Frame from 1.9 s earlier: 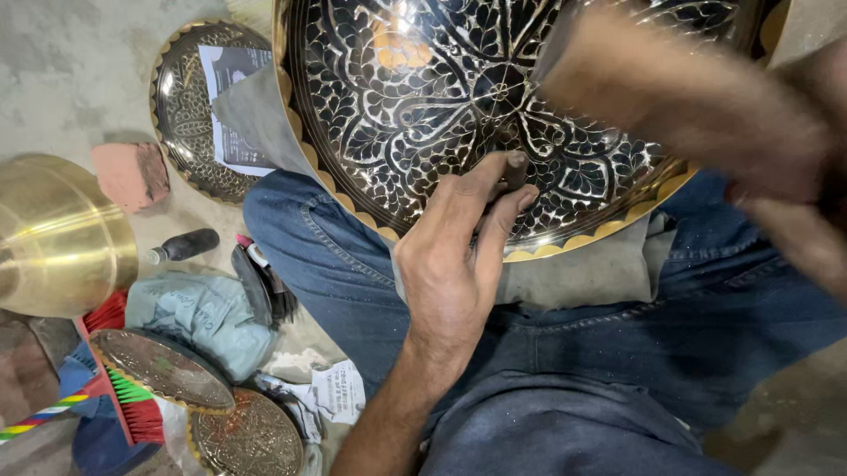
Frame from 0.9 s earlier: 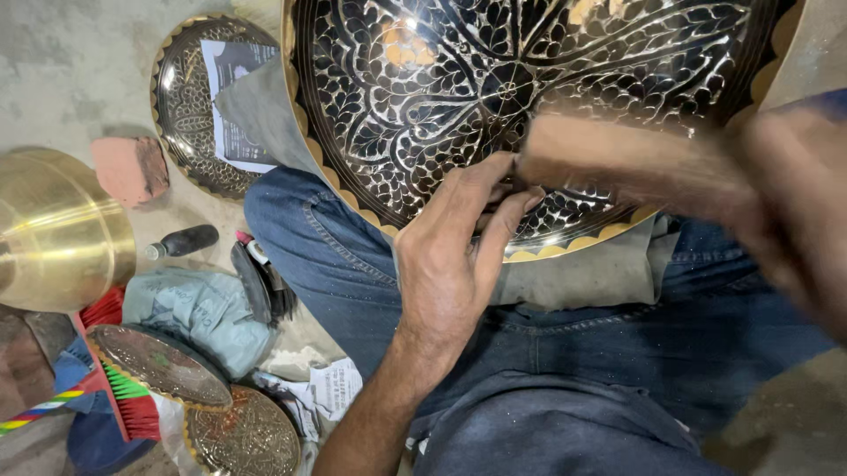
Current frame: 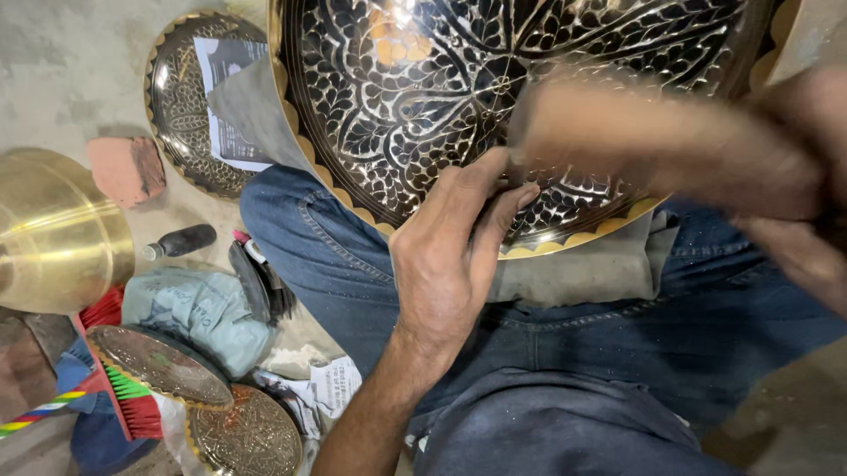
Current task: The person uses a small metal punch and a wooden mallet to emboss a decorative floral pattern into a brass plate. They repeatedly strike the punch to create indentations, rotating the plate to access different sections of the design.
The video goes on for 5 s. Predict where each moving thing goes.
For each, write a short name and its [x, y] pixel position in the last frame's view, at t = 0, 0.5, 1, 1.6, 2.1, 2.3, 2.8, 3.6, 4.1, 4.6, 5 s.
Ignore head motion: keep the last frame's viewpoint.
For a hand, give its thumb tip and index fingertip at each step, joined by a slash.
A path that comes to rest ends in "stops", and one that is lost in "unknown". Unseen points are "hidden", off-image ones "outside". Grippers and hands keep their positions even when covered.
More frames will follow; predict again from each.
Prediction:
wooden block mallet: [662, 145] [674, 129] [684, 118] [664, 168] [673, 164] [665, 172] [653, 201] [741, 139] [746, 140] [700, 151] [670, 174]
right hand: [722, 190]/[709, 134] [723, 205]/[709, 145] [728, 205]/[717, 139] [725, 210]/[721, 151] [732, 221]/[733, 177] [726, 228]/[726, 181] [721, 246]/[715, 186] [723, 235]/[719, 184] [723, 242]/[711, 194] [712, 241]/[723, 195] [717, 244]/[733, 177]

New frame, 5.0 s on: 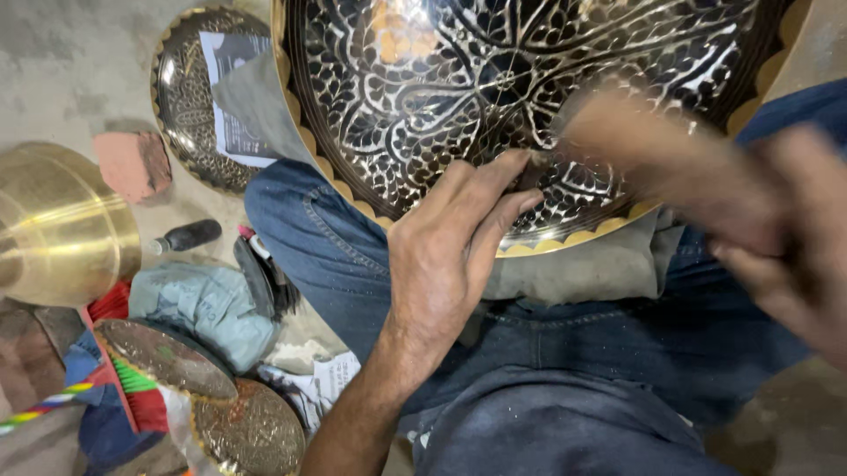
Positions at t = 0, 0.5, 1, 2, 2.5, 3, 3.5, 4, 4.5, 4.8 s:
small metal punch: [531, 172] [531, 172] [520, 177] [556, 153] [563, 155] [563, 152] [561, 154] [561, 157] [544, 160] [538, 160]
wooden block mallet: [678, 169] [663, 186] [765, 117] [719, 151] [716, 139] [761, 111] [716, 157] [745, 115] [687, 169] [685, 169]
left hand: [529, 199]/[519, 153] [530, 202]/[523, 144] [521, 202]/[512, 147] [563, 186]/[553, 141] [571, 187]/[557, 135] [567, 184]/[555, 132] [565, 187]/[555, 135] [564, 190]/[553, 141] [546, 191]/[544, 141] [534, 193]/[527, 143]
right hand: [725, 242]/[743, 173] [718, 239]/[734, 186] [711, 190]/[769, 137] [776, 216]/[789, 122] [792, 198]/[785, 127] [799, 177]/[784, 132] [774, 207]/[776, 137] [762, 216]/[774, 151] [762, 223]/[746, 144] [752, 224]/[742, 159]

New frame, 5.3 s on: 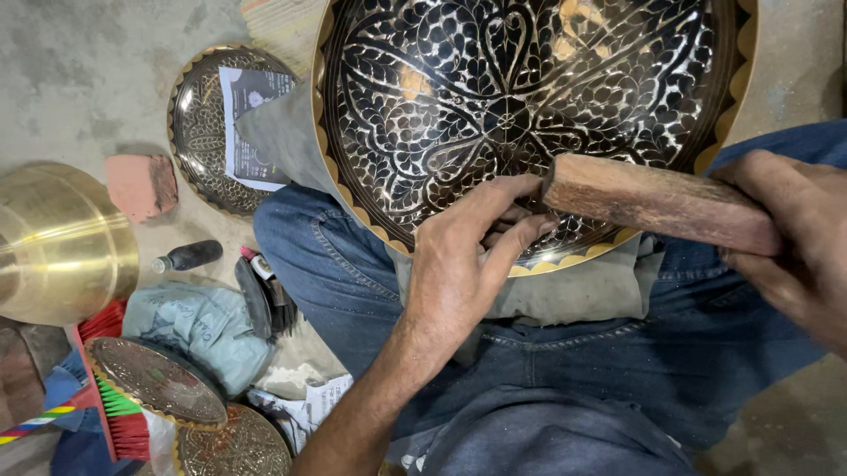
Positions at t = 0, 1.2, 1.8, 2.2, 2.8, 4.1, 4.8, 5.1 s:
large black and brass floral plate: [529, 90] [529, 90] [529, 90] [529, 90] [529, 90] [559, 104] [518, 86] [522, 84]
small metal punch: [537, 198] [545, 197] [545, 201] [545, 204] [266, 205] [262, 189] [425, 111] [501, 97]
wooden block mallet: [662, 202] [690, 191] [671, 208] [663, 207] [817, 155] [793, 155] [783, 73] [783, 43]
left hand: [537, 222]/[533, 179] [541, 225]/[535, 182] [542, 225]/[539, 185] [546, 228]/[540, 185] [292, 211]/[249, 201] [266, 181]/[234, 179] [443, 107]/[420, 70] [524, 116]/[517, 61]
right hand: [735, 254]/[728, 205] [735, 257]/[734, 211] [724, 254]/[729, 204] [718, 257]/[725, 208] [779, 124]/[772, 173] [798, 97]/[752, 127] [690, 150]/[739, 111] [741, 152]/outside

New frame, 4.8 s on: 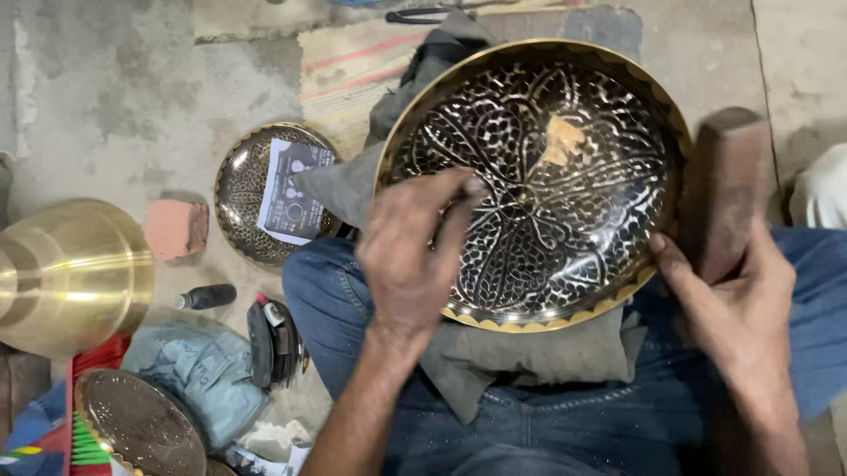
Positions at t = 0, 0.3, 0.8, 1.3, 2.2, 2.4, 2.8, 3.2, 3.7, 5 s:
small metal punch: [463, 196] [519, 191] [522, 187] [524, 191] [541, 184] [540, 184] [536, 188] [545, 184] [540, 189] [543, 191]
wooden block mallet: [721, 196] [717, 176] [634, 209] [640, 190] [684, 188] [658, 196] [641, 194] [743, 173] [646, 200] [651, 205]
left hand: [476, 195]/[465, 168] [535, 206]/[533, 168] [532, 208]/[528, 169] [539, 208]/[536, 169] [538, 210]/[538, 167] [538, 209]/[539, 167] [540, 207]/[539, 165] [539, 209]/[540, 165] stops
right hand: [661, 244]/[694, 218] [697, 248]/[763, 184] [686, 271]/[686, 189] [694, 242]/[708, 182] [701, 243]/[722, 195] [715, 247]/[724, 198] [712, 245]/[716, 210] [717, 250]/[728, 218] [713, 249]/[730, 225] [710, 258]/[728, 212]

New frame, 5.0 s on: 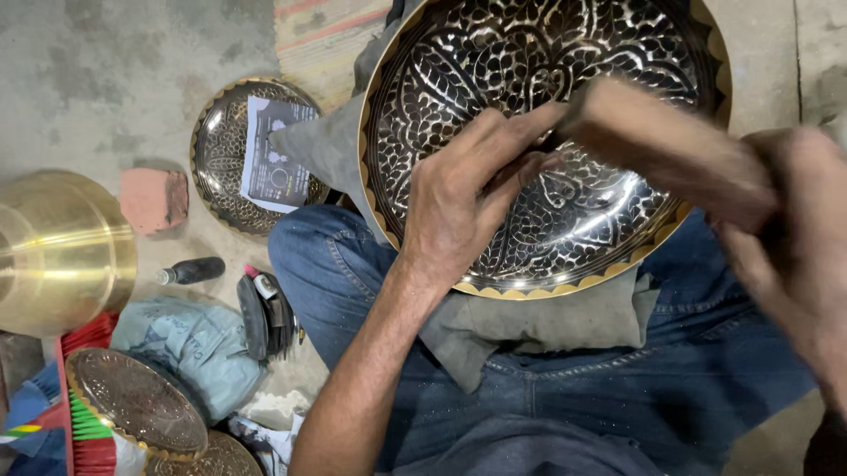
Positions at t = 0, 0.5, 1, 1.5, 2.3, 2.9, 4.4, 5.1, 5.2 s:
wooden block mallet: [672, 152] [762, 146] [778, 133] [666, 161] [686, 152] [688, 148] [778, 201] [688, 165] [777, 207]
right hand: [737, 210]/[763, 155] [722, 221]/[739, 166] [726, 215]/[739, 165] [717, 222]/[737, 171] [725, 221]/[749, 161] [729, 205]/[744, 152] [724, 221]/[732, 205] [718, 241]/[737, 187] [721, 244]/[738, 181]

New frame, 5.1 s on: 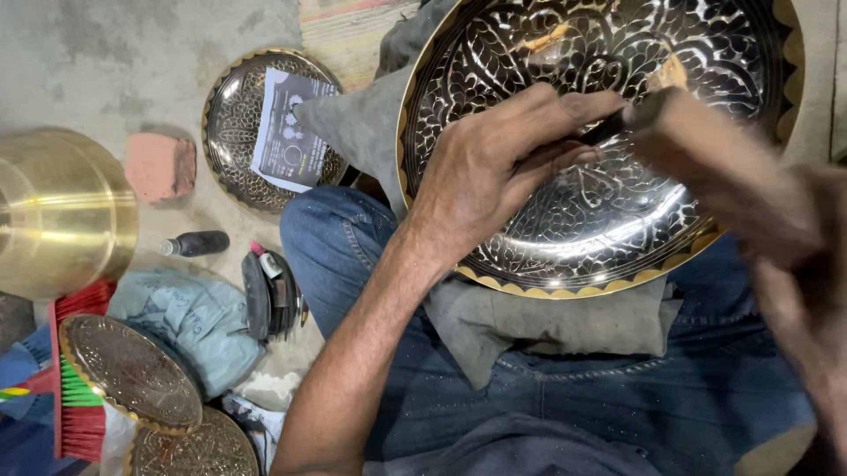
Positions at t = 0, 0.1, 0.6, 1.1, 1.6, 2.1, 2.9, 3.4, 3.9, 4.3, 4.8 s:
large black and brass floral plate: [598, 122] [598, 122] [598, 122] [598, 122] [598, 122] [598, 122] [589, 152] [586, 133] [591, 124] stops
small metal punch: [607, 128] [610, 127] [613, 127] [614, 130] [608, 138] [618, 140] [386, 197] [531, 156] [572, 141] [591, 147] [608, 141]
wooden block mallet: [725, 175] [818, 224] [816, 206] [785, 178] [708, 193] [768, 206] [774, 229] [833, 172] [703, 143] [706, 166] [791, 170]
left hand: [591, 161]/[615, 115] [590, 161]/[616, 112] [586, 160]/[615, 113] [586, 160]/[624, 113] [587, 162]/[629, 117] [580, 168]/[630, 120] [411, 193]/[380, 154] [546, 170]/[535, 133] [573, 164]/[588, 122] [580, 177]/[602, 119] [591, 173]/[614, 121]
right hand: [749, 255]/[775, 201] [753, 258]/[779, 194] [753, 239]/[773, 202] [738, 254]/[759, 214] [731, 261]/[769, 200] [722, 285]/[768, 230] [804, 210]/[773, 233] [777, 177]/[796, 178] [754, 190]/[783, 109] [754, 228]/[776, 147] [774, 228]/[794, 177]

